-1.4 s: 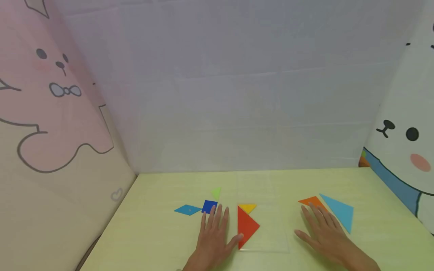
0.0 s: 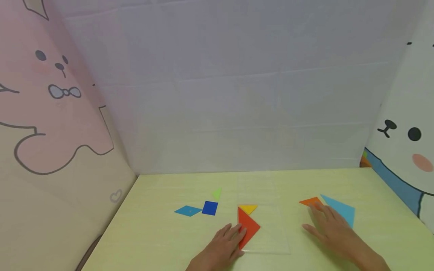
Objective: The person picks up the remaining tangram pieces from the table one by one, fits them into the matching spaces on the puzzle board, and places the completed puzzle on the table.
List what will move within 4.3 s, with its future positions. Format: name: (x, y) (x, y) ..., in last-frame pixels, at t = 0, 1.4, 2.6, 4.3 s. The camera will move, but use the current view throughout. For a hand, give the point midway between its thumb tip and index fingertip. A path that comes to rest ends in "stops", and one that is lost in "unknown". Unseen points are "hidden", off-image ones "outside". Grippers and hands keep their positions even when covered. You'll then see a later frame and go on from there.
right hand: (306, 217) (332, 205) (342, 212) (341, 210)

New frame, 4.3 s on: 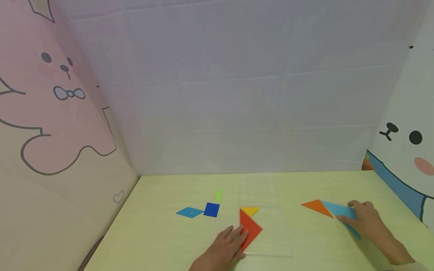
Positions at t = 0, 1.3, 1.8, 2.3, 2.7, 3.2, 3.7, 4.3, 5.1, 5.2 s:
large light blue triangle: (347, 215) (345, 214) (339, 214) (331, 215) (322, 216) (314, 217) (307, 221) (298, 225) (287, 232) (285, 233)
right hand: (343, 212) (341, 205) (334, 205) (325, 207) (315, 208) (306, 209) (301, 211) (291, 216) (279, 224) (278, 225)

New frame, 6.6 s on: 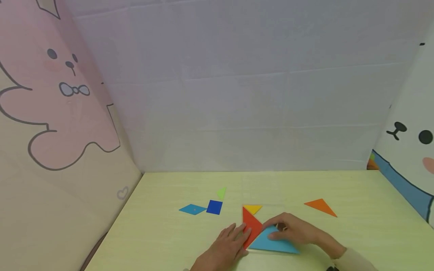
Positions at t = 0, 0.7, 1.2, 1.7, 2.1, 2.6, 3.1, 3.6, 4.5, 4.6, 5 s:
large light blue triangle: (274, 242) (271, 243) (269, 244) (268, 245) (268, 245) (267, 244) stops
right hand: (265, 234) (260, 235) (259, 236) (258, 237) (262, 238) (264, 240) (264, 242) (265, 245) (262, 255) stops

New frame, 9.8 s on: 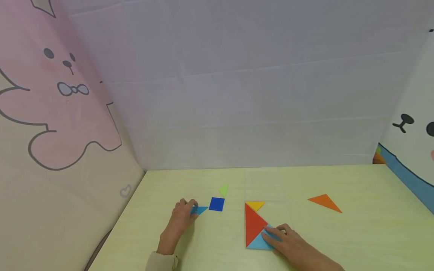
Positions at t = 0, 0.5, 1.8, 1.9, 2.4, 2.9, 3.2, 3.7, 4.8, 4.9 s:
blue parallelogram: (196, 210) (195, 211) (194, 220) (194, 220) (197, 218) (204, 217) (209, 216) (219, 214) (243, 211) (244, 211)
left hand: (196, 211) (195, 212) (194, 212) (195, 211) (197, 204) (203, 204) (207, 204) (217, 202) (238, 200) (239, 200)

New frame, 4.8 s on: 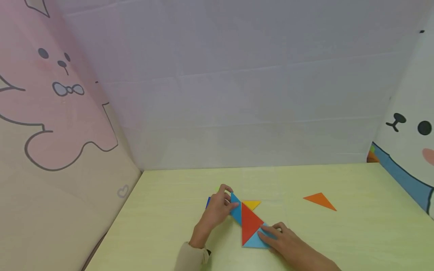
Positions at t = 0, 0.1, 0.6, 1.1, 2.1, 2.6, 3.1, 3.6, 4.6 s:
blue parallelogram: (237, 210) (238, 210) (244, 210) (249, 211) (264, 211) (272, 214) (276, 219) (280, 223) (281, 225)
left hand: (234, 199) (236, 199) (242, 199) (248, 199) (262, 199) (271, 203) (273, 208) (275, 212) (272, 216)

